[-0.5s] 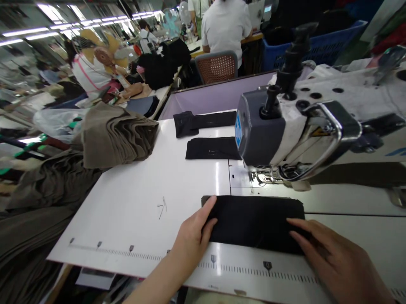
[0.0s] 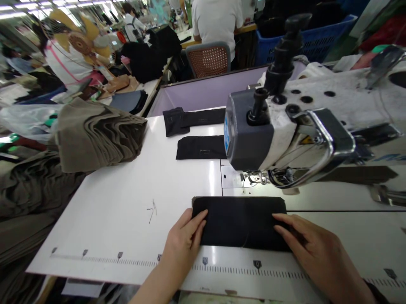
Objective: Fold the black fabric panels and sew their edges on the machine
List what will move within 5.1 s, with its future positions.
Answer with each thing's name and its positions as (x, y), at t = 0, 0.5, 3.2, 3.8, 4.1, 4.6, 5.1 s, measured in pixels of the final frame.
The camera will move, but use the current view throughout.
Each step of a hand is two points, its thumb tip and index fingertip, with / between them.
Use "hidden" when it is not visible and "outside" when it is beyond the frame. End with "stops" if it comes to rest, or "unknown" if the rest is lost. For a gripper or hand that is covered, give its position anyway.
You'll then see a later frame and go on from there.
left hand: (201, 219)/(208, 211) (200, 220)/(207, 211) (206, 215)/(212, 206) (243, 226)/(234, 203) (243, 227)/(238, 204) (244, 232)/(232, 197) (213, 223)/(217, 203)

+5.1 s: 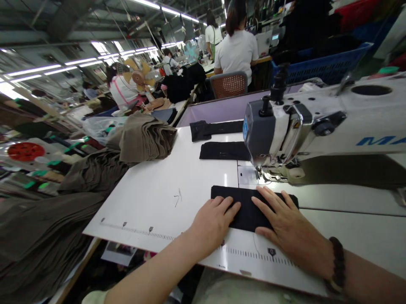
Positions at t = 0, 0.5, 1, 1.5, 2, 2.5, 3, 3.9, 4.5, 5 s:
black and olive fabric panel: (251, 209) (247, 181) (249, 176) (249, 175) (250, 175) (245, 169) (242, 160) (240, 157) (237, 157) (229, 191)
left hand: (230, 212)/(234, 195) (258, 193)/(253, 177) (260, 190)/(254, 173) (258, 186)/(254, 170) (258, 185)/(254, 169) (259, 195)/(257, 195) (256, 183)/(254, 183) (255, 178)/(254, 177) (254, 182)/(252, 179) (259, 211)/(260, 206)
right hand: (256, 224)/(254, 200) (272, 204)/(262, 197) (270, 200)/(261, 187) (268, 197)/(261, 185) (268, 196)/(261, 183) (270, 201)/(265, 196) (267, 194)/(261, 183) (267, 193)/(261, 181) (268, 191)/(261, 181) (272, 209)/(270, 210)

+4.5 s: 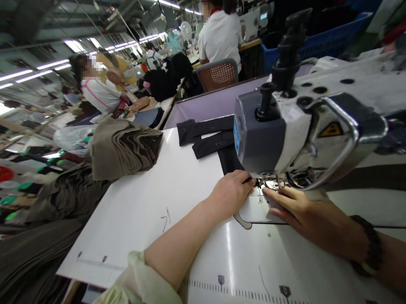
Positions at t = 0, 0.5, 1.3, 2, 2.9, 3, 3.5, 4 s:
black and olive fabric panel: (232, 162) (225, 209) (222, 187) (217, 175) (201, 165) (213, 182) (233, 199) (244, 184)
left hand: (255, 192)/(252, 188) (265, 235)/(265, 226) (256, 209)/(259, 201) (252, 187)/(254, 186) (194, 183)/(202, 151) (198, 192)/(201, 163) (256, 233)/(247, 204) (264, 207)/(256, 183)
right hand: (273, 206)/(263, 191) (283, 237)/(278, 232) (273, 214)/(265, 201) (273, 208)/(263, 194) (275, 209)/(266, 196) (277, 210)/(267, 199) (277, 243)/(263, 232) (277, 220)/(267, 210)

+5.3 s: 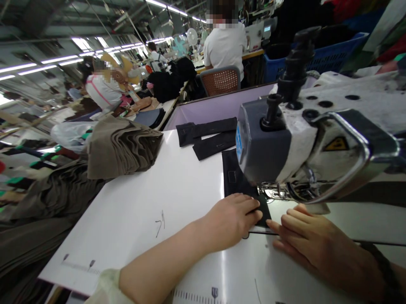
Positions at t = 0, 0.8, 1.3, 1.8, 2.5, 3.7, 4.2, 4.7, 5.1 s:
black and olive fabric panel: (243, 186) (236, 165) (234, 161) (221, 173) (222, 214) (218, 180) (221, 169) (212, 127) (212, 127)
left hand: (260, 219)/(260, 212) (255, 199)/(255, 195) (254, 196)/(251, 197) (257, 209)/(250, 202) (262, 246)/(266, 231) (252, 198)/(253, 195) (229, 182)/(228, 182) (234, 207)/(242, 202) (235, 203)/(244, 199)
right hand: (276, 235)/(271, 229) (271, 216)/(263, 200) (271, 215)/(262, 198) (275, 216)/(265, 203) (280, 247)/(275, 244) (271, 219)/(262, 202) (274, 220)/(262, 205) (317, 205)/(312, 198) (321, 193)/(319, 200)

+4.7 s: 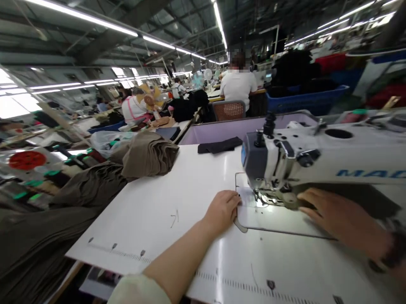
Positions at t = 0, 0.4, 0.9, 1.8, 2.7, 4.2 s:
black and olive fabric panel: (349, 198) (349, 198) (348, 202) (338, 288) (268, 240) (260, 234)
left hand: (237, 208)/(244, 205) (238, 205)/(245, 203) (235, 206)/(245, 202) (276, 269)/(290, 274) (226, 240)/(231, 248) (224, 227)/(228, 220)
right hand: (302, 211)/(300, 207) (304, 200)/(304, 208) (337, 223)/(322, 215) outside/(293, 298) (314, 261)/(305, 257) (300, 239)/(295, 237)

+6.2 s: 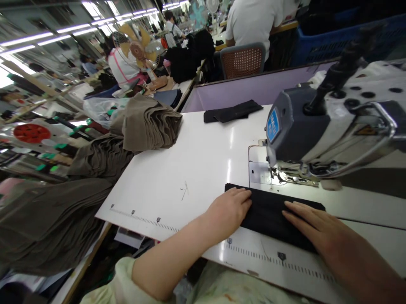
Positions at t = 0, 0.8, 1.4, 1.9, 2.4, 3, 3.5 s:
black and olive fabric panel: (273, 215) (271, 212) (261, 201) (259, 176) (260, 173) stops
left hand: (249, 207)/(255, 205) (271, 222)/(257, 186) (261, 206)/(249, 183) (273, 192)/(269, 174) (273, 188)/(266, 173) (272, 185)/(265, 172) (272, 184)/(264, 173)
right hand: (310, 225)/(284, 214) (273, 225)/(269, 203) (279, 220)/(276, 202) (286, 199)/(276, 191) (286, 193)/(275, 183) stops

